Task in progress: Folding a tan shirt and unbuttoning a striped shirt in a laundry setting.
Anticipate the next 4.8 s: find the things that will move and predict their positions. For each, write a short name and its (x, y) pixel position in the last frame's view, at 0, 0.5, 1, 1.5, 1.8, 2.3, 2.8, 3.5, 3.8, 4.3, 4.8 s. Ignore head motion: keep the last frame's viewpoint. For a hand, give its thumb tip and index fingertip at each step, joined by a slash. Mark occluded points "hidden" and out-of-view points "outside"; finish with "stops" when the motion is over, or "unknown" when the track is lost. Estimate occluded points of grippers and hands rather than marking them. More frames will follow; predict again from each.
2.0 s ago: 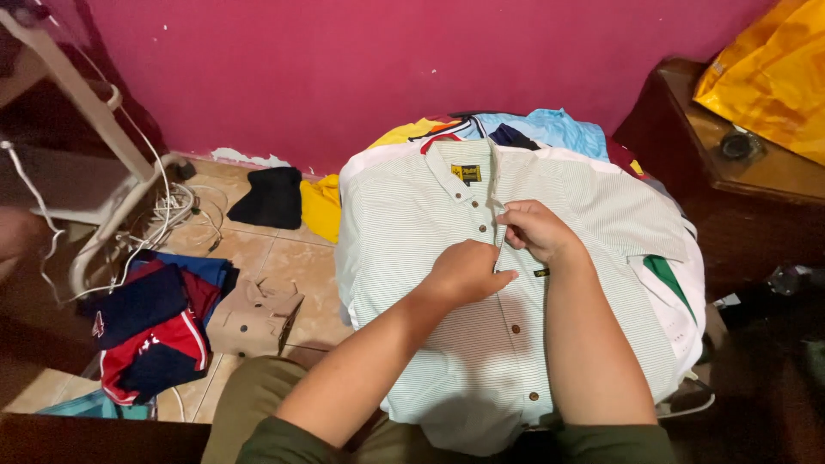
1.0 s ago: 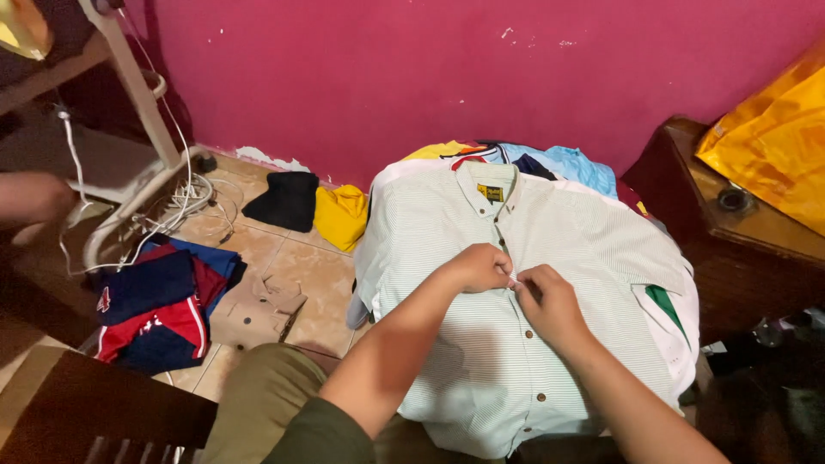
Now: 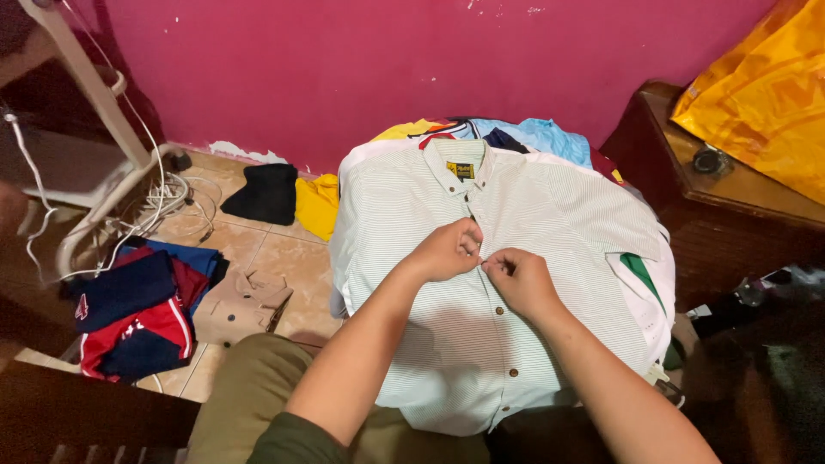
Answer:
left hand: (474, 263)/(480, 242) (474, 264)/(482, 238) (477, 261)/(482, 242) (501, 318)/(494, 313) (491, 307)/(494, 310) (494, 302)/(493, 305) (492, 311)/(486, 316) (500, 310)/(500, 310) (497, 314)/(499, 319) (521, 386)/(513, 373) (510, 375)/(496, 371)
right hand: (490, 270)/(488, 268) (488, 269)/(489, 272) (487, 278)/(489, 280) (517, 273)/(514, 276) (508, 308)/(508, 312) (504, 316)/(511, 322) (501, 318)/(510, 321) (506, 327)/(511, 331) (510, 341)/(517, 346) (534, 340)/(542, 348) (523, 382)/(532, 391)

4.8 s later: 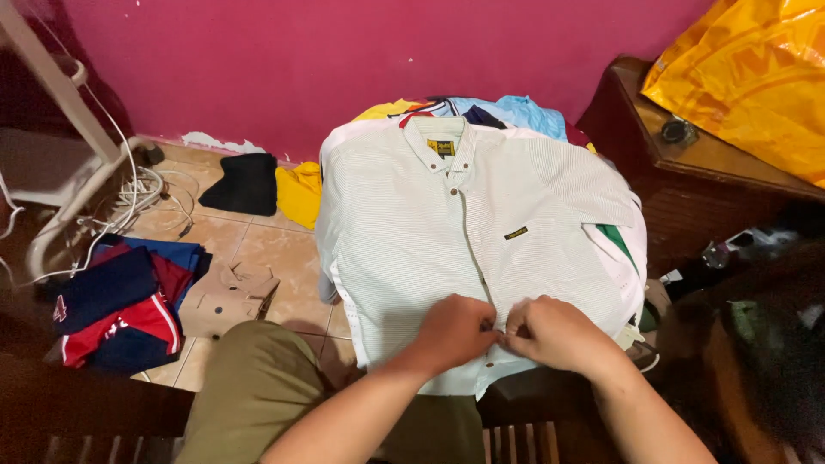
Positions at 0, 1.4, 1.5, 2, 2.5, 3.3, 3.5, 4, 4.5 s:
left hand: (498, 336)/(485, 334) (494, 336)/(500, 332) (501, 333)/(502, 331) (502, 334)/(513, 332) (506, 366)/(499, 360) (496, 380)/(484, 386) (493, 371)/(483, 379) (486, 352)/(483, 358) (487, 364)/(478, 368)
right hand: (511, 341)/(519, 349) (511, 341)/(518, 350) (512, 338)/(520, 350) (514, 339)/(531, 350) (526, 341)/(536, 332) (504, 391)/(508, 390) (493, 381)/(513, 386) (493, 369)/(498, 375) (502, 373)/(507, 382)

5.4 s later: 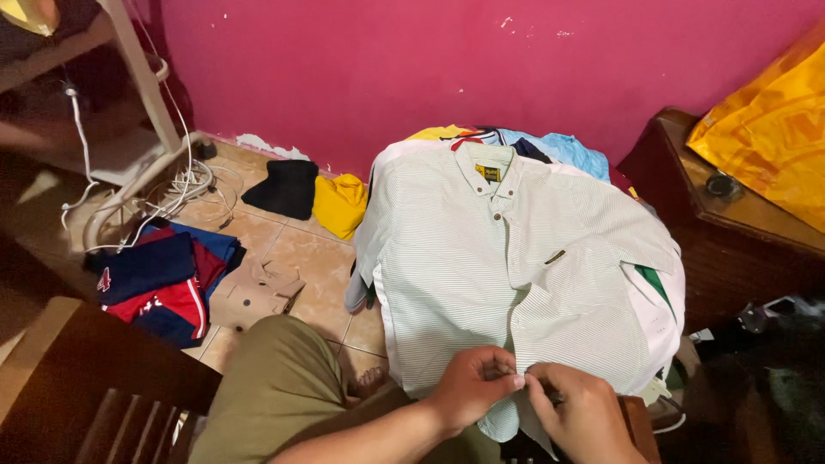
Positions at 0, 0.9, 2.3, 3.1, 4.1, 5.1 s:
pale green striped button-up shirt: (513, 278) (517, 281) (508, 298) (510, 299) (506, 307) (512, 288)
left hand: (523, 379)/(518, 376) (522, 388)/(517, 387) (523, 333)/(518, 333) (522, 285)/(504, 297) (521, 309)/(517, 265) (541, 363)/(550, 333)
right hand: (532, 383)/(529, 387) (544, 388)/(543, 387) outside/(546, 463) outside/(518, 461) (522, 293)/(518, 286) (572, 222)/(558, 216)

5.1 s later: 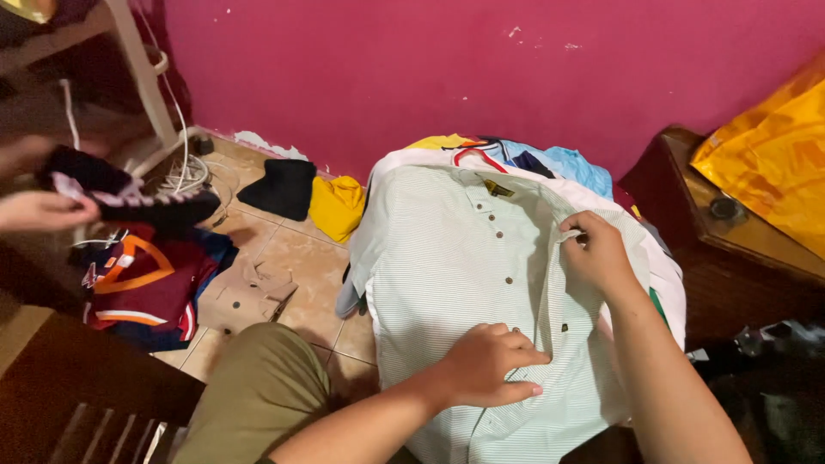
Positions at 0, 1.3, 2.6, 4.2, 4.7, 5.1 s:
pale green striped button-up shirt: (509, 309) (511, 317) (465, 332) outside (336, 428) (427, 414)
left hand: (538, 391)/(548, 359) (484, 235)/(469, 232) (289, 325)/(300, 310) unknown
right hand: (573, 242)/(559, 235) (569, 262)/(574, 259) (522, 314)/(492, 291) outside outside unknown

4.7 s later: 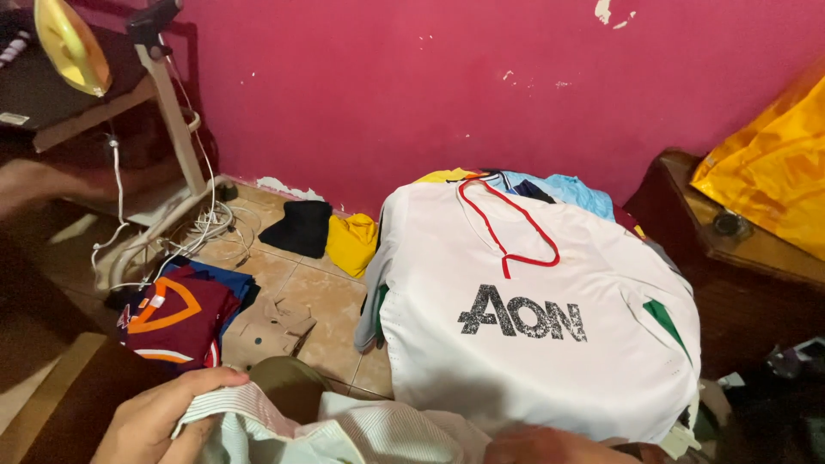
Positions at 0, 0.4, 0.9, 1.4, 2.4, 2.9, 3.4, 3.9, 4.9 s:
pale green striped button-up shirt: (361, 433) (446, 426) (532, 277) (498, 306) (497, 312) (493, 305) (479, 295) (467, 300) (478, 315)
left hand: (216, 408)/(242, 378) (286, 385)/(306, 383) (431, 102)/(426, 70) (382, 336)/(377, 317) (374, 331)/(377, 328) (320, 318)/(323, 315) (322, 367)/(331, 387) (406, 269)/(388, 277) (447, 409)/(438, 418)

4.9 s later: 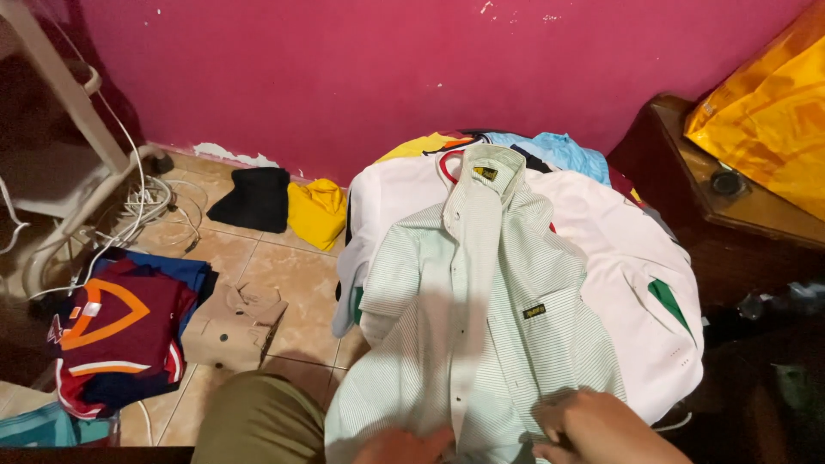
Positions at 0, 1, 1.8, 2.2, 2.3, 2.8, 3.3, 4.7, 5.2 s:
pale green striped button-up shirt: (480, 329) (489, 354) (489, 346) (482, 346) (485, 341) (470, 326) (491, 345) (473, 359) (475, 364)
left hand: (454, 446)/(442, 448) (427, 271)/(416, 252) (354, 201)/(357, 200) (325, 229)/(322, 224) (366, 250)/(351, 241) (351, 189)/(349, 185) (445, 305)/(460, 303) (429, 295)/(419, 297) (471, 349)/(456, 311)
right hand: (525, 451)/(564, 448) (483, 348)/(495, 319) (491, 329)/(495, 334) (495, 332)/(504, 318) (501, 334)/(509, 318) (539, 317)/(526, 305) (603, 298)/(599, 302) (500, 381)/(495, 366) (502, 338)/(493, 320)

